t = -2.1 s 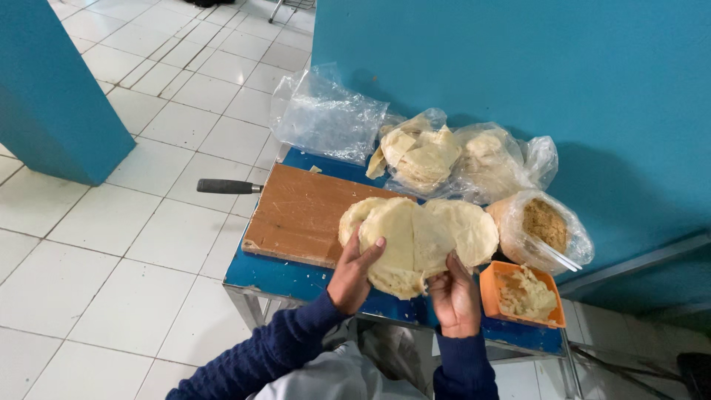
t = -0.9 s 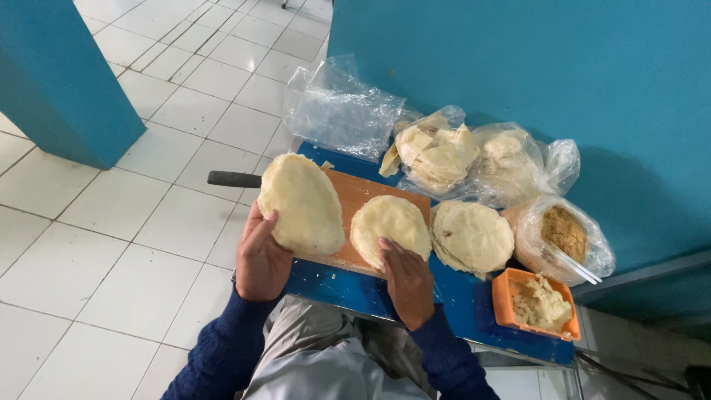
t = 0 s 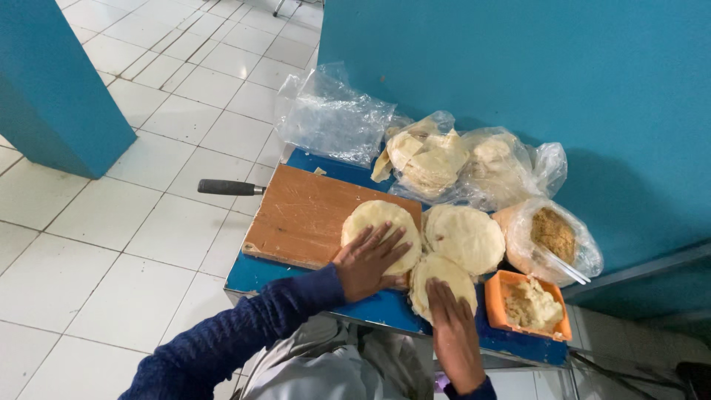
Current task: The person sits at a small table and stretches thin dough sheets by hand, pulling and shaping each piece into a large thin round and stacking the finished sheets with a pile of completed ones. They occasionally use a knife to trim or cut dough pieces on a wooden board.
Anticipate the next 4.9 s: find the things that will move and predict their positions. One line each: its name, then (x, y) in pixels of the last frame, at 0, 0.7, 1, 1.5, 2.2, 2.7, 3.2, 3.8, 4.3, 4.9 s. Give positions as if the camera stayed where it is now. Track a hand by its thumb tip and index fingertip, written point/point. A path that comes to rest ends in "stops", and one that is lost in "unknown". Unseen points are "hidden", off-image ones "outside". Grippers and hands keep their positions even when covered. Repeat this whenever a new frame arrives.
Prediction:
black-handled kitchen knife: (234, 188) (234, 188) (237, 192) (209, 187) (290, 225) (419, 236) (400, 249) (401, 250) (397, 250) (392, 246)
left hand: (404, 282)/(411, 243) (242, 208)/(243, 170) (233, 202)/(229, 186) (184, 193)/(176, 174) (282, 254)/(308, 275) (386, 291)/(386, 253) (368, 237)/(380, 211) (370, 257)/(380, 228) (368, 262)/(381, 231) (369, 262)/(383, 233)
right hand: (443, 315)/(431, 281) (355, 259)/(363, 212) (353, 269)/(358, 221) (349, 275)/(357, 219) (351, 256)/(338, 243) (427, 274)/(432, 266) (410, 292)/(420, 278) (411, 298)/(422, 283) (404, 298)/(420, 293) (400, 294)/(413, 279)

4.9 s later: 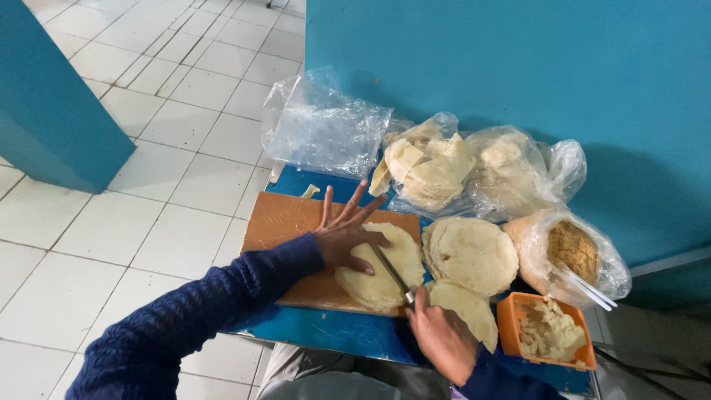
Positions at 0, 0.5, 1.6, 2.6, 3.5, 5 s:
black-handled kitchen knife: (394, 274) (399, 275) (395, 277) (399, 276) (392, 275) (355, 197)
left hand: (373, 278)/(387, 246) (371, 271)/(386, 238) (367, 268)/(384, 237) (368, 276)/(384, 236) (369, 279)/(386, 237) (357, 243)/(353, 223)
right hand: (408, 311)/(420, 293) (414, 313)/(426, 298) (408, 315)/(422, 299) (413, 312)/(427, 301) (402, 310)/(415, 293) (376, 237)/(372, 208)

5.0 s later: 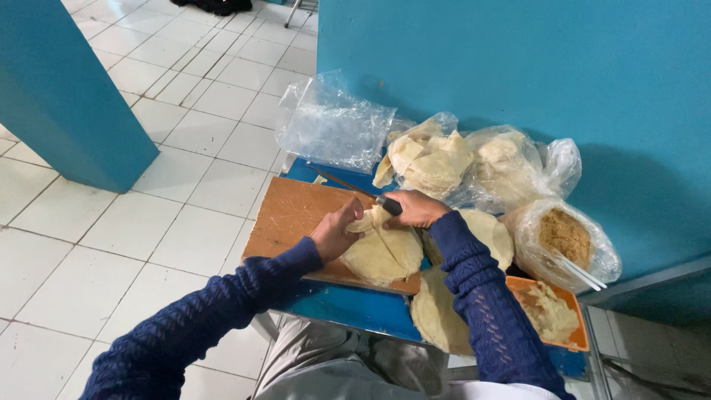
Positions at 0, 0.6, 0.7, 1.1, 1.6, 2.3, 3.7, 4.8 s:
black-handled kitchen knife: (361, 192) (402, 201) (428, 196) (497, 149) (424, 182) (408, 186) (404, 256) (397, 254)
layered stack of separated dough sheets: (382, 247) (352, 245) (363, 240) (385, 236) (384, 233) (385, 237) stops
wedge of layered dough sheets: hidden (402, 241) (413, 234) (486, 215) (387, 222) hidden hidden hidden
left hand: (362, 235)/(357, 215) (351, 240)/(351, 208) (363, 231)/(361, 202) (369, 232)/(359, 209) (365, 204)/(369, 213) (365, 225)/(364, 220) (380, 252)/(404, 231) (376, 249)/(401, 228)
right hand: (380, 230)/(377, 203) (396, 222)/(395, 192) (417, 216)/(426, 194) (489, 197)/(511, 176) (408, 208)/(415, 215) (405, 216)/(421, 217) (414, 288)/(421, 294) (401, 275)/(409, 281)

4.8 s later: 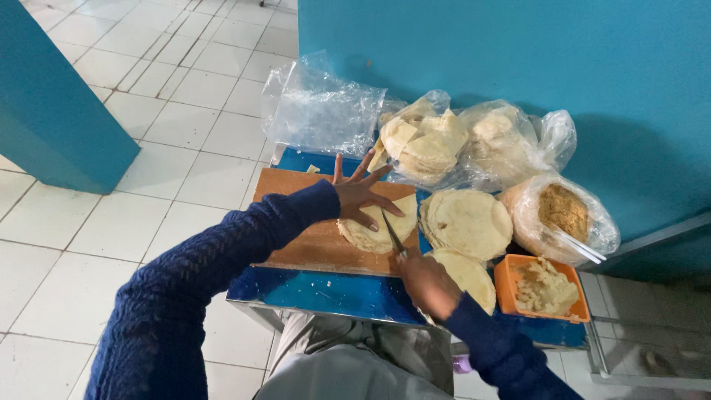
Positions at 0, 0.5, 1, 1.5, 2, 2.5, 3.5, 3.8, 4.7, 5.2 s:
black-handled kitchen knife: (396, 239) (393, 237) (407, 266) (440, 232) (381, 186) (391, 181) (443, 349) (306, 221) (313, 230) (313, 230)
layered stack of separated dough sheets: (378, 224) (378, 224) (378, 224) (378, 224) (389, 231) (380, 232) (365, 229) (333, 157) (357, 186) (358, 193)
left hand: (374, 236)/(398, 212) (374, 235)/(398, 212) (376, 238)/(402, 215) (380, 227)/(361, 209) (383, 230)/(372, 204) (368, 230)/(362, 211) (369, 224)/(363, 213) (333, 151)/(321, 132) (363, 176)/(342, 153) (365, 184)/(346, 160)
right hand: (401, 260)/(409, 265) (394, 255)/(402, 259) (417, 297)/(430, 302) (443, 246)/(454, 237) (402, 209)/(393, 191) (401, 216)/(406, 202) (435, 354)/(442, 320) (324, 252)/(327, 220) (401, 214)/(401, 195) (402, 221)/(405, 211)

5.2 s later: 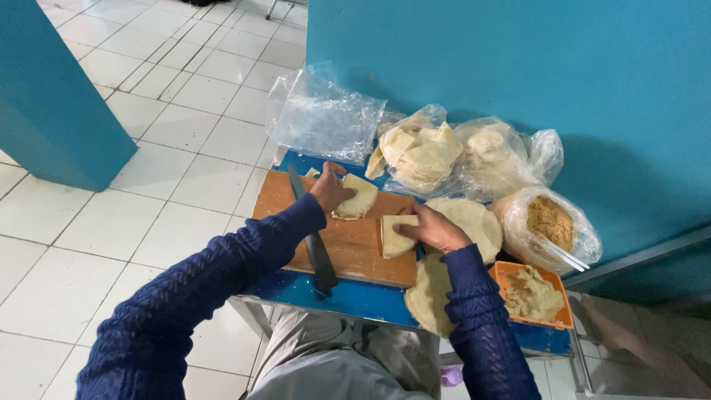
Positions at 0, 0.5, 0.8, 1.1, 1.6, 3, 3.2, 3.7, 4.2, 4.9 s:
layered stack of separated dough sheets: (355, 197) (370, 224) (375, 231) (375, 231) (375, 231) (402, 230) (458, 196) hidden hidden hidden
wedge of layered dough sheets: (398, 234) (459, 222) (493, 231) (463, 219) hidden hidden hidden hidden hidden hidden
left hand: (362, 190)/(345, 167) (373, 221)/(372, 196) (430, 201)/(439, 179) (444, 170)/(456, 154) (452, 165)/(470, 142) (421, 180)/(426, 151) (422, 182)/(436, 156) (452, 191)/(464, 166) (450, 173)/(461, 167) (446, 196)/(464, 190)
right hand: (396, 227)/(400, 218) (473, 218)/(471, 210) (503, 229)/(499, 216) (468, 213)/(467, 197) (437, 138)/(440, 129) (408, 228)/(420, 208) (452, 197)/(466, 185) (447, 152)/(448, 150) (442, 168)/(447, 173) (444, 171)/(448, 158)

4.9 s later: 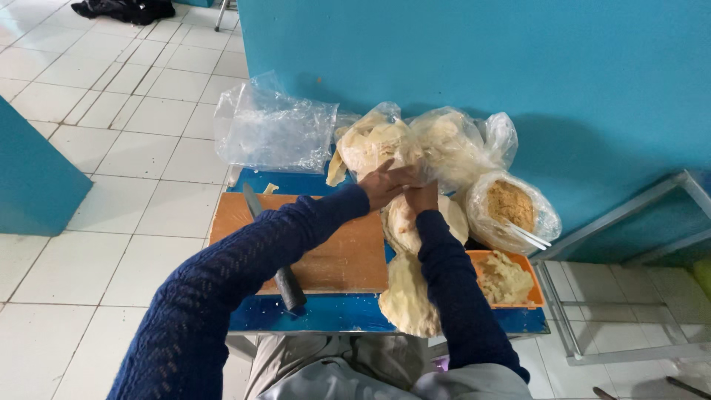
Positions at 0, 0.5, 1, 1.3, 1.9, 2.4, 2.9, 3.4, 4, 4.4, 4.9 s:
small stack of round dough sheets: (408, 298) (408, 298) (408, 298) (408, 298) (422, 284) (384, 276) (347, 259) (350, 261) (354, 263) (298, 259) (352, 255)
thin round dough sheet: hidden hidden hidden hidden hidden hidden hidden hidden (383, 257) (402, 235) (430, 225)
left hand: (412, 191)/(428, 183) (392, 215)/(387, 195) (378, 207)/(369, 191) (380, 209)/(376, 195) (379, 299)/(379, 301) (367, 264)/(382, 249) (351, 262)/(351, 263) (367, 279)/(373, 270) (336, 261)/(344, 236) (272, 256)/(282, 229) (353, 249)/(353, 230)
right hand: (407, 167)/(409, 153) (432, 181)/(431, 176) (419, 180)/(419, 179) (433, 235)/(424, 229) (430, 304)/(428, 291) (398, 305)/(401, 282) (364, 277)/(375, 255) (378, 265)/(378, 258) (414, 249)/(401, 242) (438, 232)/(428, 221) (381, 237)/(372, 237)

